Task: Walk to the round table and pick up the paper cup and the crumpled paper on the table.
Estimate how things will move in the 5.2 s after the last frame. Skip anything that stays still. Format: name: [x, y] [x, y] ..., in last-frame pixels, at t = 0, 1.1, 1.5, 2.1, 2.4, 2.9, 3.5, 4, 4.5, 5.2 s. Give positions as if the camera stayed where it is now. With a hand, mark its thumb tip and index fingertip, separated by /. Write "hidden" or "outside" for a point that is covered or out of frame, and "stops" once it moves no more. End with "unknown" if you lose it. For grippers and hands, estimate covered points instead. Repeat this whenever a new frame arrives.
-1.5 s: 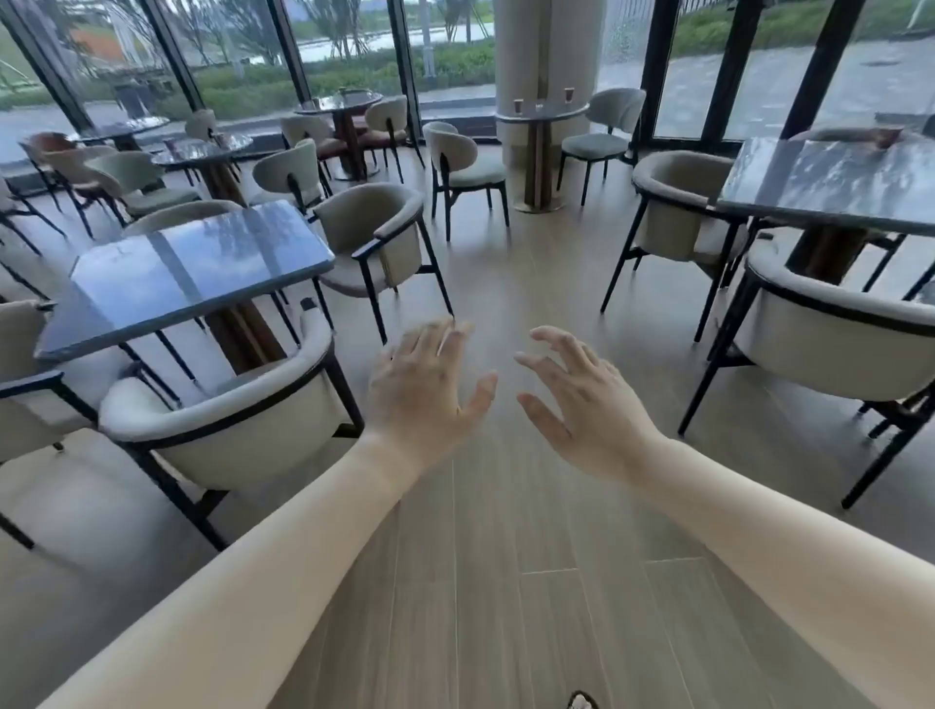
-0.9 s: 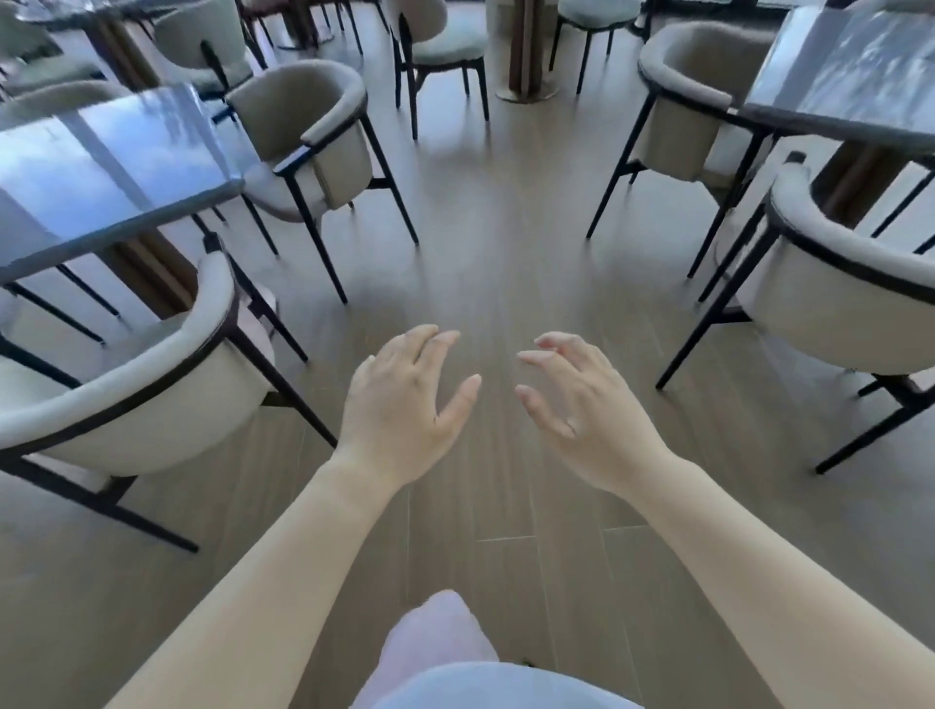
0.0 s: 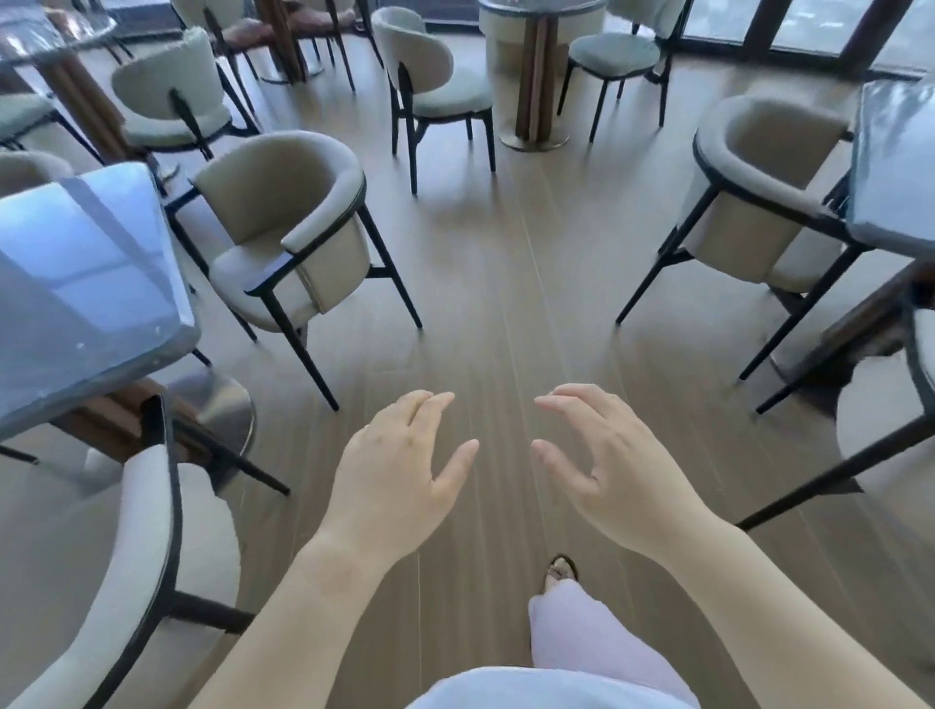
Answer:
left hand: [474, 437]/[455, 384] [414, 83]/[404, 77] [383, 43]/[375, 37] outside outside outside outside outside outside outside
right hand: [538, 442]/[535, 400] [428, 79]/[426, 79] [394, 43]/[394, 46] outside/[363, 3] outside outside outside outside outside outside/[22, 1]

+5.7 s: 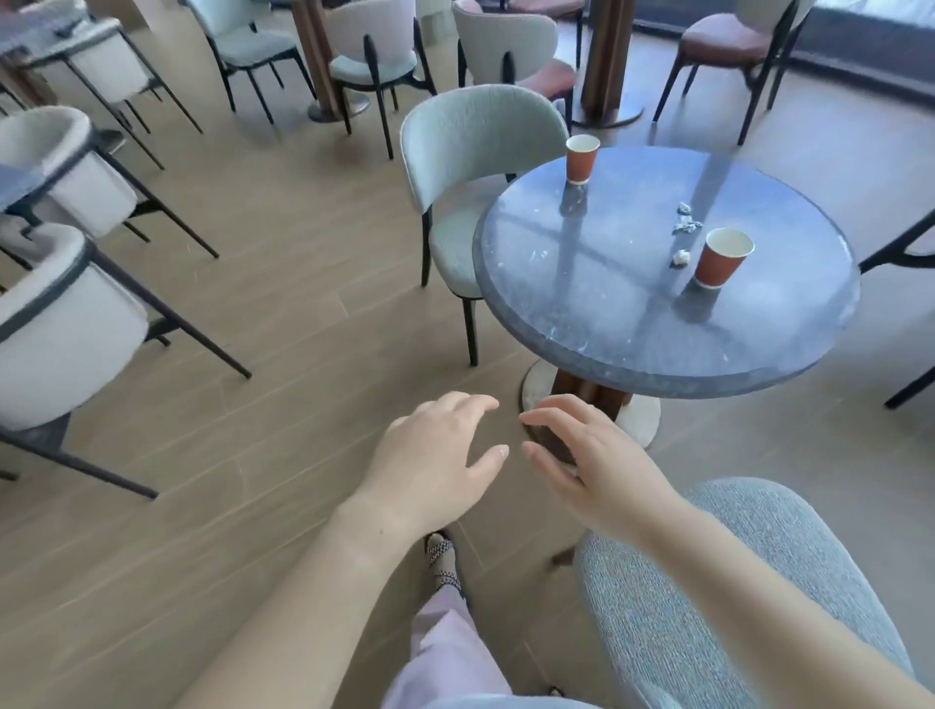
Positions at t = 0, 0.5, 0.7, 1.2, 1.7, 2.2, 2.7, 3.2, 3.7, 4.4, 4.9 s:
red paper cup: [581, 158] [581, 158] [581, 158] [581, 158] [581, 158] [586, 153] [595, 167] [639, 196] [637, 218] [636, 207] [634, 205]
red paper cup: [722, 257] [722, 257] [722, 257] [722, 257] [722, 257] [722, 257] [722, 257] [722, 257] [724, 254] [655, 246] [644, 245]
left hand: [509, 439]/[501, 394] [466, 242]/[476, 222] [480, 219]/[491, 202] [556, 154]/[564, 148] [583, 128]/[590, 129] [583, 138]/[585, 137] [573, 148]/[588, 162] [614, 174]/[627, 186] [617, 197]/[630, 211] [624, 206]/[636, 210] [649, 179]/[658, 184]
right hand: [526, 445]/[523, 421] [474, 250]/[479, 246] [487, 227]/[494, 225] [561, 163]/[567, 162] [591, 139]/[600, 140] [601, 142]/[613, 147] [605, 156]/[618, 163] [656, 199]/[666, 197] [690, 249]/[702, 247] [644, 241]/[645, 246] [666, 198]/[673, 202]

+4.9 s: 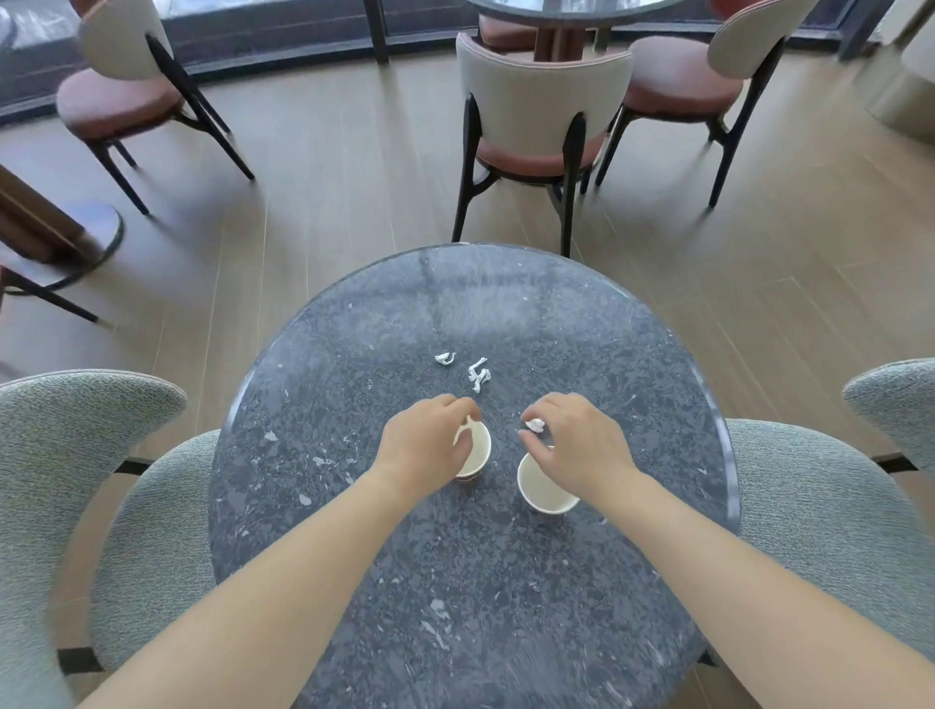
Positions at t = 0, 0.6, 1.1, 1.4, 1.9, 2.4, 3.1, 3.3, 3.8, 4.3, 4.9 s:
crumpled white paper ball: [535, 425] [535, 425] [535, 425] [535, 425] [536, 414] [526, 406] [531, 401] [533, 408] [558, 465] hidden hidden
twisted white paper scrap: [479, 376] [479, 376] [478, 369] [488, 378] [475, 388] [472, 407] [460, 396] [476, 409] [481, 457] [485, 459] hidden
small white paper scrap: [444, 358] [451, 362] [463, 376] [480, 385] [467, 381] [460, 410] [436, 390] [448, 404] hidden hidden hidden
left hand: [467, 423]/[477, 412] [451, 359]/[457, 351] [463, 366]/[467, 360] [485, 380]/[489, 365] [467, 373]/[471, 373] [471, 406]/[473, 405] [441, 388]/[450, 388] [457, 406]/[463, 406] [468, 455]/[475, 442] [480, 457]/[482, 452] [482, 463]/[474, 450]
right hand: [521, 426]/[524, 417] [490, 369]/[488, 350] [487, 365]/[490, 365] [497, 378]/[501, 376] [522, 422]/[521, 397] [529, 421]/[523, 395] [530, 406]/[518, 396] [531, 413]/[520, 396] [556, 470]/[540, 449] [561, 503]/[551, 474] [537, 521]/[535, 486]

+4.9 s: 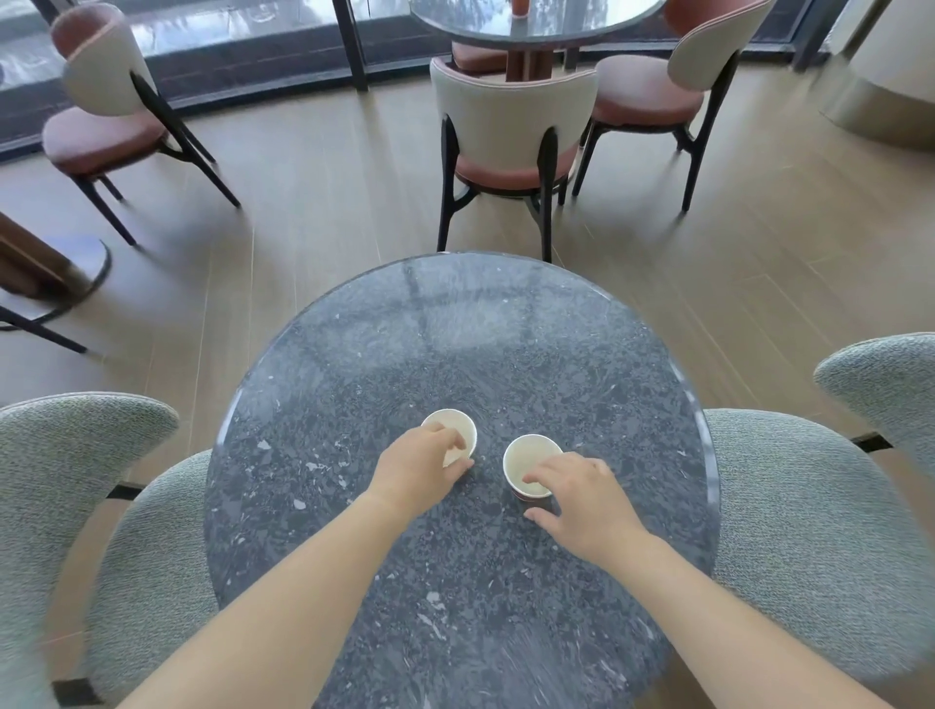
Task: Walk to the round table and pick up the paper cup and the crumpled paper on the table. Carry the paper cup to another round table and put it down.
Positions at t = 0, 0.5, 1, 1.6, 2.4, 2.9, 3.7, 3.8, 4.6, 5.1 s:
red paper cup: [451, 437] [482, 445] [507, 455] [449, 565] outside outside hidden hidden outside outside
red paper cup: [532, 466] [544, 456] [569, 461] [525, 568] outside outside outside outside outside outside
left hand: [468, 454]/[460, 444] [477, 452]/[488, 445] [508, 464]/[514, 453] [454, 582]/[465, 572] outside outside unknown
right hand: [523, 506]/[520, 474] [558, 465]/[549, 461] [586, 475]/[578, 471] [537, 610]/[524, 601] outside outside outside outside outside outside

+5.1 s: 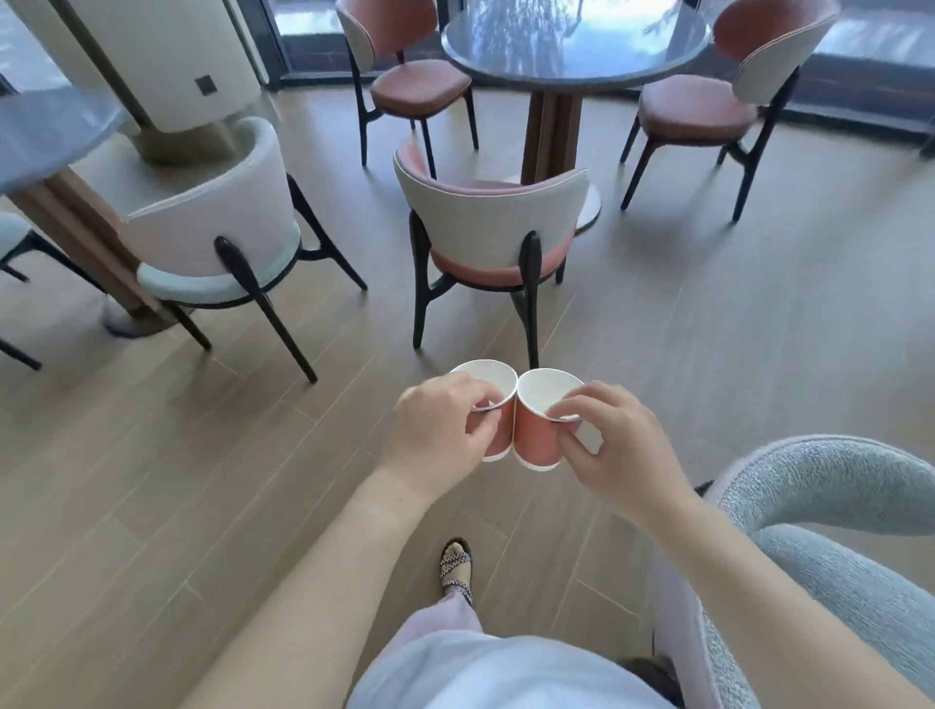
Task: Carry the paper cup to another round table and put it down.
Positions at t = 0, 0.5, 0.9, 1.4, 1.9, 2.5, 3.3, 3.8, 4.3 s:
red paper cup: [486, 406] [542, 237] [696, 179] [887, 149] outside outside outside outside outside
red paper cup: [545, 417] [585, 266] [730, 212] [919, 183] outside outside outside outside outside
left hand: [492, 411]/[500, 405] [547, 243]/[551, 242] [704, 185]/[707, 185] [893, 148]/[899, 148] outside outside outside outside outside
right hand: [566, 432]/[551, 419] [593, 284]/[588, 270] [737, 224]/[736, 212] [921, 192]/[925, 183] outside outside outside outside outside

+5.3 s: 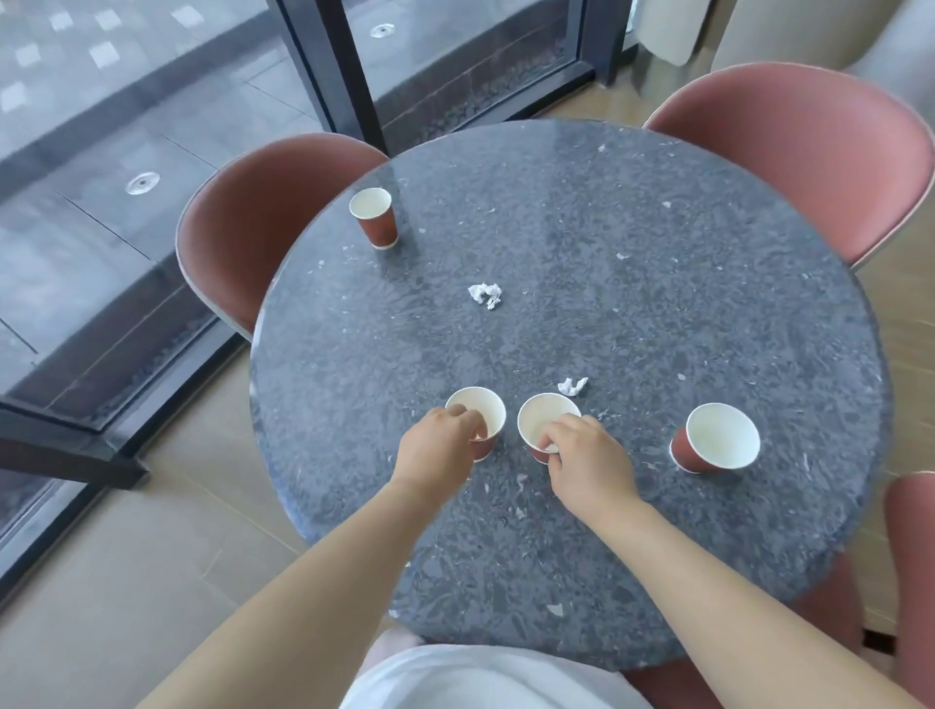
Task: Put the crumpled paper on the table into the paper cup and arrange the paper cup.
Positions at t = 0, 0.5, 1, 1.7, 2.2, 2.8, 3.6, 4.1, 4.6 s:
red paper cup: [546, 425] [549, 429] [549, 429] [549, 429] [549, 429] [549, 429] [552, 428] [551, 426] [535, 367]
red paper cup: [714, 439] [714, 439] [714, 439] [714, 439] [714, 439] [714, 439] [714, 439] [719, 429] [628, 393]
crumpled white paper wad: [485, 295] [485, 295] [485, 295] [492, 298] [480, 334] [461, 408] hidden hidden hidden
small crumpled white paper: [573, 386] [569, 385] [566, 385] [540, 347] [532, 346] [499, 394] hidden hidden hidden
left hand: [476, 435]/[478, 430] [492, 397]/[486, 391] [467, 342]/[465, 336] [494, 305]/[502, 289] [487, 333]/[494, 329] [468, 420]/[476, 383] [536, 458]/[547, 427] [541, 441]/[544, 435] [524, 383]/[528, 376]
right hand: [558, 447]/[542, 441] [554, 392]/[550, 384] [555, 382]/[547, 367] [539, 340]/[524, 339] [527, 342]/[513, 336] [492, 406]/[474, 385] [610, 447]/[592, 429] [691, 476]/[674, 448] [639, 423]/[612, 404]

